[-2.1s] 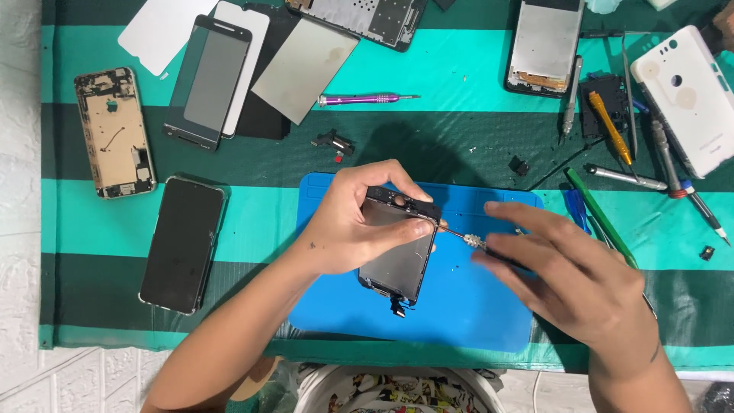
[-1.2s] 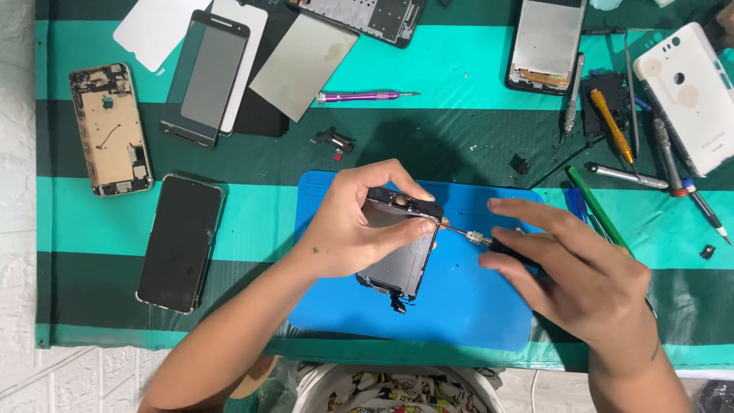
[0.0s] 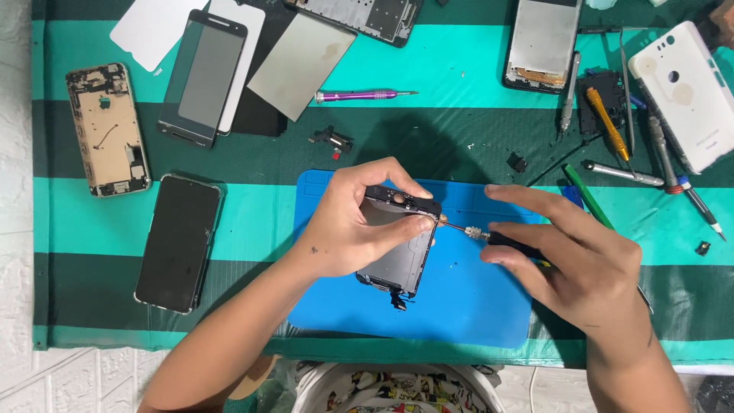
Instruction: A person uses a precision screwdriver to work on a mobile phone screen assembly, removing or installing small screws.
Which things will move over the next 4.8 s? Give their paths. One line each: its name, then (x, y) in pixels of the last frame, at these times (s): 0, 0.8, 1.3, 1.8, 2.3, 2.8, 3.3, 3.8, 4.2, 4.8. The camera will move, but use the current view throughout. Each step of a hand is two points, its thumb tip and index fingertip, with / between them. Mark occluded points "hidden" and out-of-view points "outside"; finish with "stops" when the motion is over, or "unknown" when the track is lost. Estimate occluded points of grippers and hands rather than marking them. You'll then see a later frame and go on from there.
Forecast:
right hand: (486, 259)/(491, 232) (468, 265)/(501, 229) (477, 254)/(493, 235) (483, 255)/(493, 240) (493, 259)/(495, 250) (484, 261)/(490, 244) (481, 259)/(488, 236) (475, 265)/(497, 236) (472, 264)/(493, 231) (479, 262)/(497, 245)

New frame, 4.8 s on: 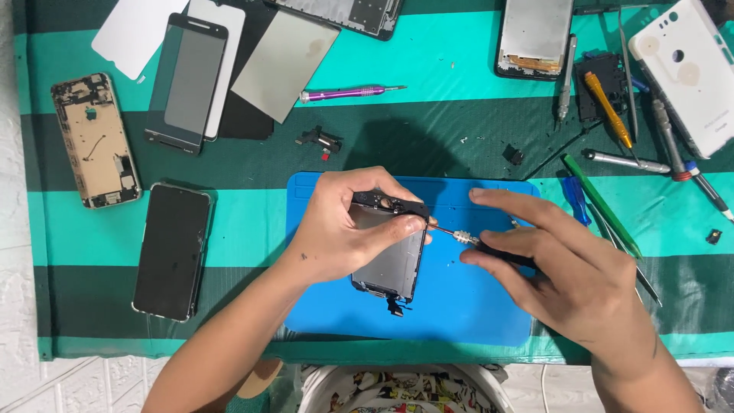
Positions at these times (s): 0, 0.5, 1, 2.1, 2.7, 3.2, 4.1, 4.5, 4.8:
black precision screwdriver with silver chuck: (492, 248) (483, 242) (482, 239) (602, 162) (522, 188) (498, 221) (456, 242) (466, 237) (468, 243)
left hand: (420, 221)/(416, 209) (419, 217)/(421, 204) (414, 215)/(417, 208) (417, 210)/(420, 190) (415, 198)/(413, 188) (446, 234)/(454, 228) (400, 230)/(416, 238) (406, 224)/(416, 236) (407, 221)/(413, 228)
right hand: (470, 265)/(489, 247) (473, 252)/(467, 219) (462, 258)/(460, 222) (580, 169)/(579, 172) (511, 187)/(532, 201) (461, 229)/(464, 232) (420, 239)/(406, 233) (431, 239)/(415, 232) (442, 243)/(419, 236)

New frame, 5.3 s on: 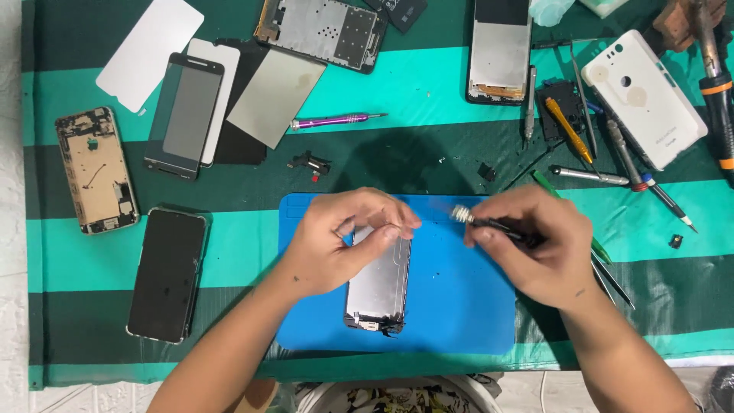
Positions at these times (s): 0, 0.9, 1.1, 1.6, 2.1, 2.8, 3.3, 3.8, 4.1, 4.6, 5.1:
black phone screen assembly with metal backplate: (378, 273) (378, 273) (378, 273) (378, 273) (378, 273) (390, 269) (405, 260) (391, 180) (383, 179) (376, 173) (376, 172)
black precision screwdriver with silver chuck: (489, 224) (470, 257) (470, 255) (469, 254) (471, 250) (512, 230) (528, 220) (505, 238) (470, 249) (465, 254) (467, 255)
left hand: (396, 231)/(400, 228) (400, 248)/(406, 241) (399, 247)/(404, 240) (399, 246)/(406, 240) (403, 244)/(408, 230) (408, 275)/(360, 224) (411, 256)/(402, 223) (399, 224)/(380, 131) (391, 227)/(379, 130) (392, 224)/(362, 122) (392, 226)/(358, 120)
right hand: (477, 232)/(478, 216) (463, 260)/(458, 250) (462, 260)/(456, 248) (460, 258)/(455, 251) (460, 243)/(445, 247) (492, 220)/(486, 222) (507, 223)/(511, 207) (488, 242)/(494, 232) (463, 258)/(459, 246) (454, 262)/(452, 252) (455, 262)/(453, 252)

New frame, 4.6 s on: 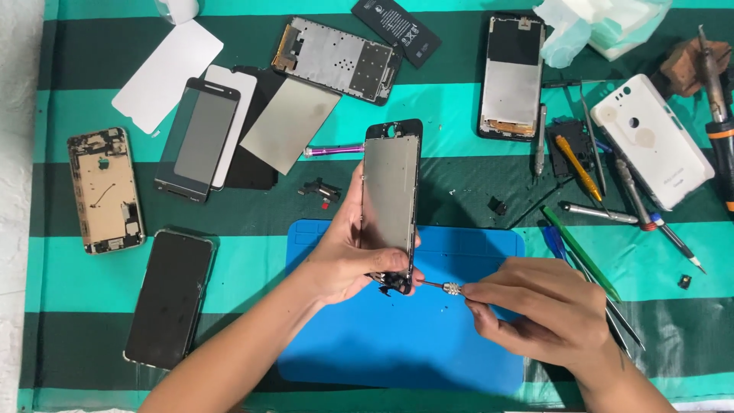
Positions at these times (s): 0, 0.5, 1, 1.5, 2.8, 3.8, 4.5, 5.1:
black precision screwdriver with silver chuck: (481, 296) (483, 297) (493, 306) (487, 320) (480, 301) stops
right hand: (469, 304)/(467, 292) (470, 304)/(468, 293) (477, 316)/(475, 302) (474, 309)/(460, 316) (469, 294)/(452, 298) (468, 309)/(465, 298) stops

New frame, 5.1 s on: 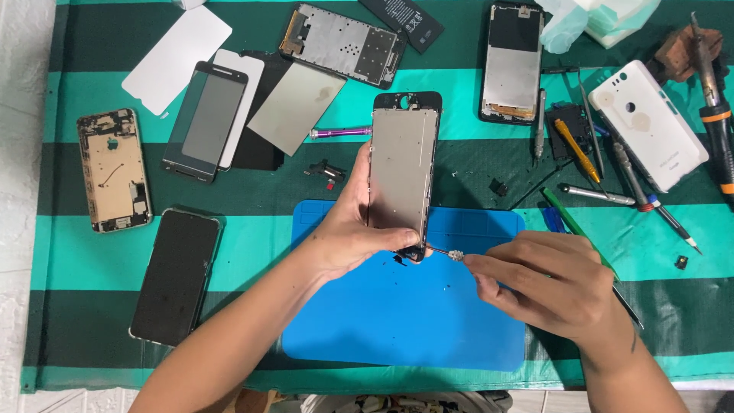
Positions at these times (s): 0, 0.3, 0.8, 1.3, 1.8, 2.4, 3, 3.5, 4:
black phone screen assembly with metal backplate: (403, 176) (403, 176) (405, 179) (406, 180) (406, 180) (403, 176) (397, 177) (395, 183) (389, 184)
black precision screwdriver with silver chuck: (483, 264) (483, 263) (486, 266) (488, 268) (486, 271) (491, 264) (490, 266) (486, 286) (474, 284)
left hand: (416, 238)/(393, 133) (415, 239)/(386, 129) (414, 242)/(393, 133) (412, 243)/(389, 136) (414, 243)/(393, 135) (413, 237)/(394, 134) (411, 238)/(396, 150) (405, 250)/(386, 148) (403, 252)/(392, 156)
right hand: (474, 279)/(468, 266) (475, 276)/(464, 260) (475, 281)/(474, 266) (474, 282)/(479, 261) (475, 283)/(474, 268) (480, 278)/(484, 257) (477, 277)/(486, 259) (474, 292)/(479, 272) (460, 292)/(463, 269)

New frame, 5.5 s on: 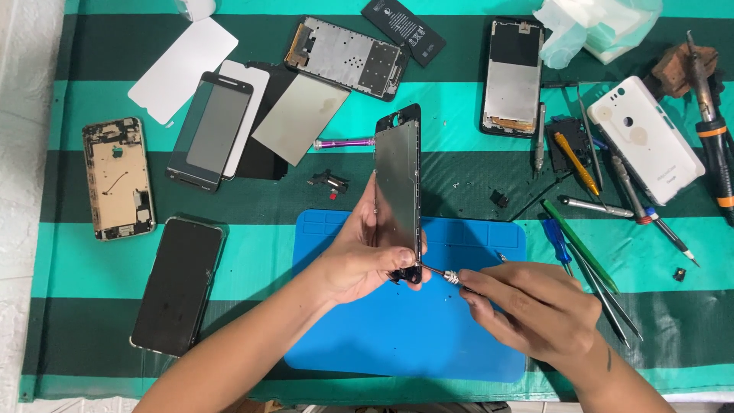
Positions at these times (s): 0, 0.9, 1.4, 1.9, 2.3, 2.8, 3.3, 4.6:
black precision screwdriver with silver chuck: (478, 289) (483, 287) (487, 285) (488, 285) (491, 284) stops
left hand: (409, 258)/(400, 166) (413, 257)/(403, 163) (416, 258)/(398, 156) (414, 255)/(387, 153) (413, 254)/(385, 155) (416, 259)/(387, 154) (419, 260)/(402, 153) (418, 262)/(394, 159)
right hand: (469, 300)/(466, 281) (472, 296)/(467, 276) (476, 295)/(470, 277) (477, 296)/(472, 282) (478, 295)/(476, 272) (476, 298)/(479, 279) stops

